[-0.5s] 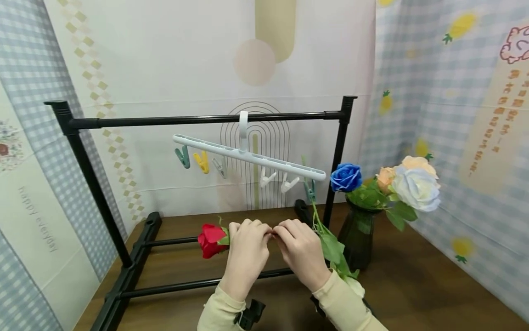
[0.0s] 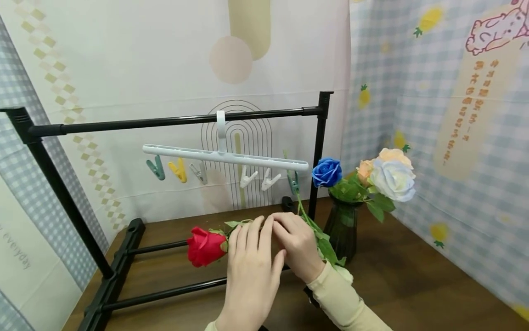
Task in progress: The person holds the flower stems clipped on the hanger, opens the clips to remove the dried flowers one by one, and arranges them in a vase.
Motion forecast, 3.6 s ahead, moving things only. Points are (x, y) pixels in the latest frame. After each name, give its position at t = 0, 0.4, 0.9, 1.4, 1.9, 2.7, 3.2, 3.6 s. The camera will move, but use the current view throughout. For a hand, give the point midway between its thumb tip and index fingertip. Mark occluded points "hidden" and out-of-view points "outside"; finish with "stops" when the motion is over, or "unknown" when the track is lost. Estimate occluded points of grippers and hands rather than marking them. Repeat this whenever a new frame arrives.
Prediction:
red rose: (213, 246) (214, 243) (373, 129) (379, 142) (371, 165) (359, 179) (341, 184) (342, 184)
left hand: (281, 237) (285, 238) (317, 255) (343, 223) (342, 216) (343, 214) (339, 216) (289, 202)
right hand: (271, 224) (263, 217) (347, 176) (363, 176) (362, 193) (356, 202) (357, 203) (336, 217)

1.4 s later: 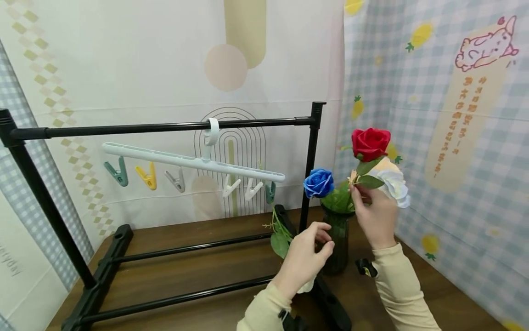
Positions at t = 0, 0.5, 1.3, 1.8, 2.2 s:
red rose: (370, 153) (362, 175) (351, 188) (332, 194) (333, 194)
left hand: (334, 234) (334, 226) (335, 224) (330, 226) (281, 211)
right hand: (354, 186) (354, 203) (348, 212) (348, 213) (326, 228)

